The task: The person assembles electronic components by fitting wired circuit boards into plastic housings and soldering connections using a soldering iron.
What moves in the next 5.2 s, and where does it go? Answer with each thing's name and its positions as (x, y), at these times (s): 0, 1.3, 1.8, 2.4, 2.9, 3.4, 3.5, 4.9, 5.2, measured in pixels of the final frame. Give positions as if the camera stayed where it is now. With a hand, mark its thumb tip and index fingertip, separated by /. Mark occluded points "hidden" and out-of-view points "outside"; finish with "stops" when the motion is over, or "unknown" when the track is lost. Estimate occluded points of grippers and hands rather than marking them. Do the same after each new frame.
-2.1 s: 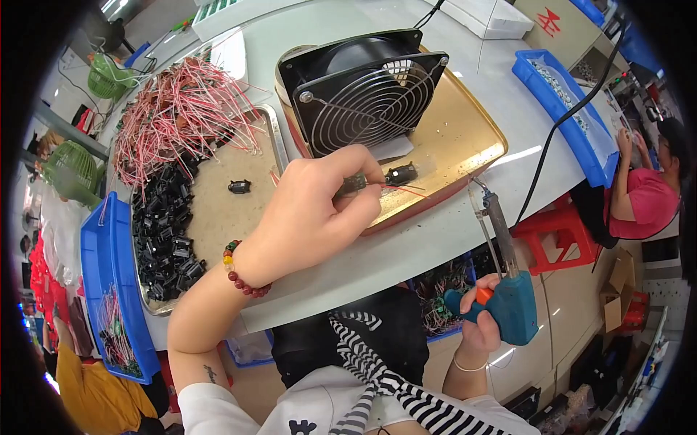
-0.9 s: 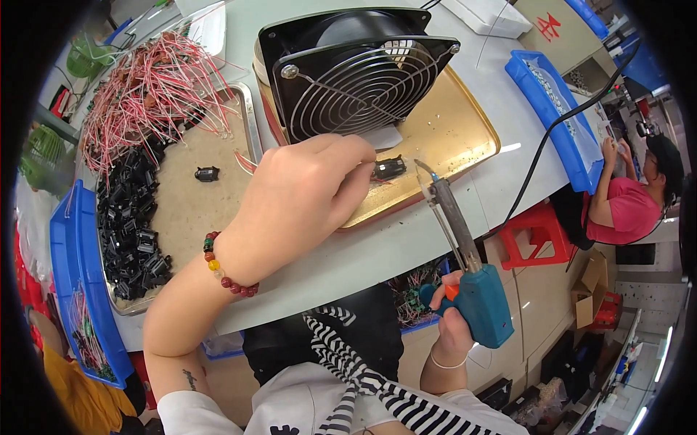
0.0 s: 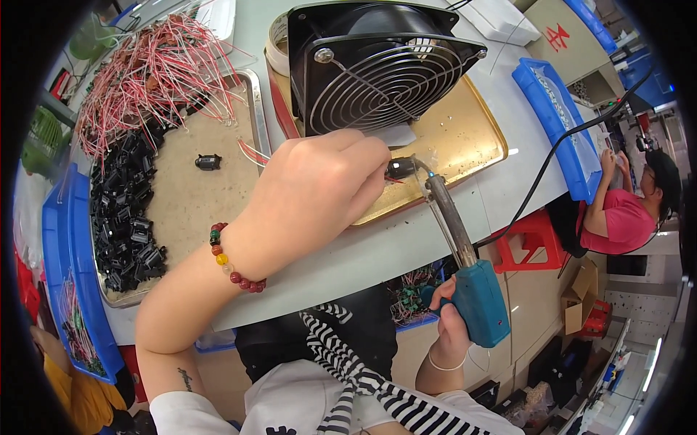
teal soldering gun: (474, 276) (485, 278) (483, 279) (488, 281) (488, 284) (481, 285) (478, 285) (474, 279) (476, 278)
circuit board with red and white wires: (255, 154) (255, 155) (254, 155) (264, 145) (263, 141) (256, 142) (257, 142) stops
left hand: (370, 169)/(374, 160) (373, 167)/(373, 162) (372, 167)/(375, 162) (366, 189)/(375, 173) (353, 183)/(370, 163) (348, 180)/(356, 171) (352, 183)/(357, 172) stops
right hand: (445, 308)/(453, 277) (452, 315)/(462, 274) (451, 314)/(464, 270) (456, 318)/(466, 273) (454, 318)/(467, 271) (453, 316)/(464, 278) (449, 313)/(452, 290) (445, 304)/(453, 283) (446, 307)/(453, 278)

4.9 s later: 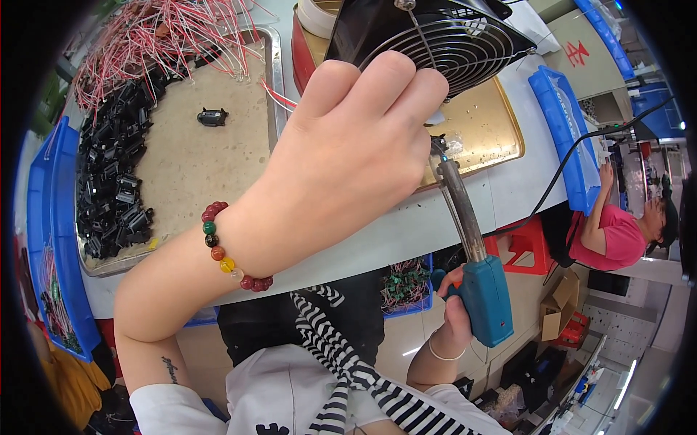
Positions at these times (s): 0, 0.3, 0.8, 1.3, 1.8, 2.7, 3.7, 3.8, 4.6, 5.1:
teal soldering gun: (481, 272) (484, 271) (492, 275) (495, 275) (492, 277) (512, 279) (509, 271) (510, 280) (507, 288) (507, 285)
circuit board with red and white wires: (281, 100) (282, 99) (282, 99) (282, 97) (403, 143) hidden (46, 289) (46, 289) hidden hidden
black plastic housing: (212, 117) (212, 117) (212, 117) (212, 117) (212, 117) (212, 117) (212, 117) (212, 117) (299, 128) (380, 158)
left hand: (380, 153)/(385, 144) (380, 154)/(384, 145) (381, 153)/(385, 144) (380, 154)/(384, 145) (357, 155)/(354, 138) unknown
right hand: (451, 295)/(458, 274) (452, 298)/(459, 269) (459, 305)/(473, 264) (460, 304)/(475, 264) (465, 305)/(474, 269) (486, 304)/(510, 265) (476, 295)/(492, 256) (477, 302)/(492, 262) (472, 308)/(489, 276) (471, 307)/(491, 274)

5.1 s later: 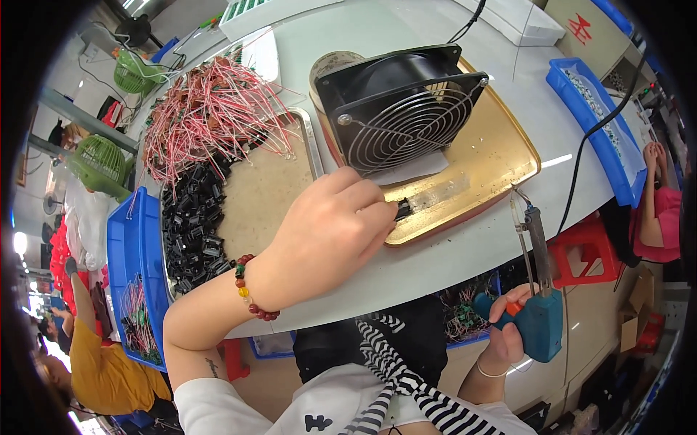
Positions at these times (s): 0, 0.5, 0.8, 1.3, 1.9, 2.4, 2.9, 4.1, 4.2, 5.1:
black plastic housing: hidden hidden hidden (258, 152) (277, 184) (319, 204) (436, 188) (432, 194) stops
left hand: (382, 227)/(387, 215) (248, 181)/(248, 163) (251, 156)/(249, 140) (257, 158)/(251, 156) (277, 190)/(263, 178) (314, 216)/(309, 197) (419, 206)/(423, 192) (238, 70)/(240, 65) (237, 71)/(240, 67) (245, 73)/(250, 73)

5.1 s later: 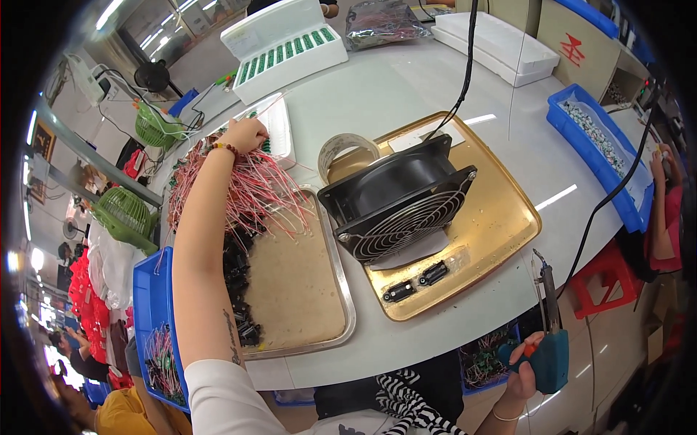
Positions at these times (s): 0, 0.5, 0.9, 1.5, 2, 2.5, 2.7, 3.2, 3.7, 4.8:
teal soldering gun: (550, 340) (550, 341) (552, 337) (550, 352) (548, 362) (547, 361) (548, 360) (546, 358) (546, 358) (535, 362)
wired circuit board with green disc: (265, 145) (263, 144) (212, 86) (242, 169) (300, 323) (305, 326) (308, 332) (305, 339) (296, 338) (357, 297)
left hand: (260, 140)/(264, 139) (258, 135)/(256, 139) (204, 73)/(206, 69) (216, 171)/(224, 161) (284, 298)/(289, 278) (313, 340)/(317, 322) (312, 345)/(316, 329) (311, 343)/(311, 337) (300, 335)/(304, 331) (383, 292)/(374, 285)
right hand: (524, 366)/(537, 334) (524, 367)/(537, 336) (525, 366)/(537, 337) (521, 379)/(536, 348) (519, 386)/(534, 356) (518, 384)/(533, 354) (518, 384)/(534, 352) (517, 382)/(532, 352) (518, 382)/(533, 352) (500, 387)/(518, 355)

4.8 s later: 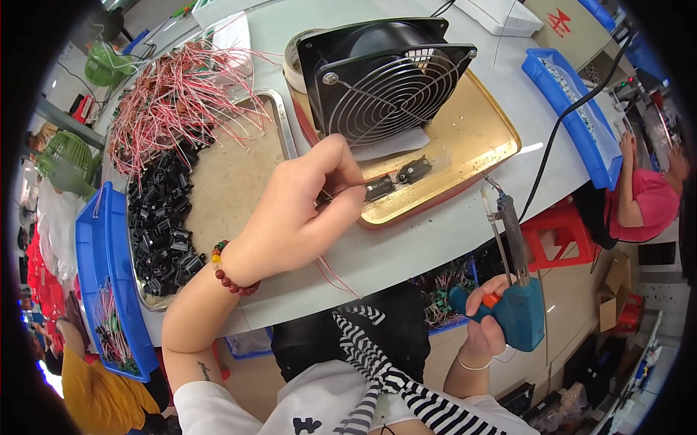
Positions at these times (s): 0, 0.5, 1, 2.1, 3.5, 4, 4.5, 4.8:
right hand: (485, 319)/(501, 283) (479, 323)/(491, 280) (474, 322)/(495, 274) (476, 325)/(486, 283) stops

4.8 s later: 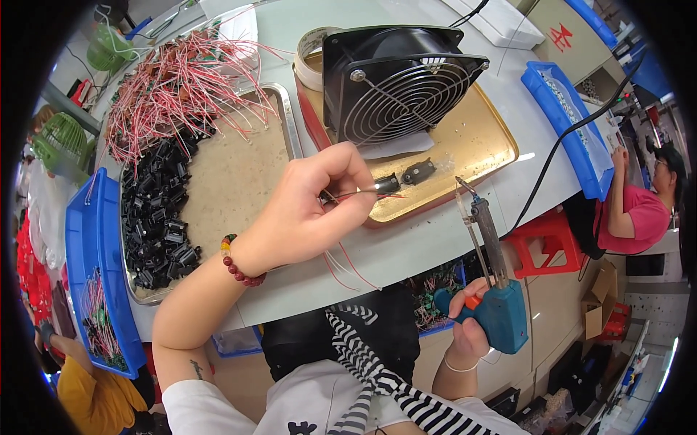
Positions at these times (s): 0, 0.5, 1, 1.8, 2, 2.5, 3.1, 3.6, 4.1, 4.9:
teal soldering gun: (501, 292) (497, 291) (492, 294) (481, 292) (483, 292) (485, 291) (493, 289) (493, 271) (490, 261) (452, 278)
wired circuit board with green disc: (328, 198) (333, 204) (321, 181) (325, 190) (328, 194) (334, 204) (343, 210) (357, 229) (357, 224) (353, 213)
left hand: (366, 200)/(358, 194) (375, 192)/(372, 197) (372, 194)/(363, 188) (376, 196)/(367, 193) (379, 201)/(370, 200) (387, 222)/(382, 215) (393, 223)/(375, 221) (404, 247)/(388, 239) (406, 245)/(389, 238) (391, 215)/(382, 219)

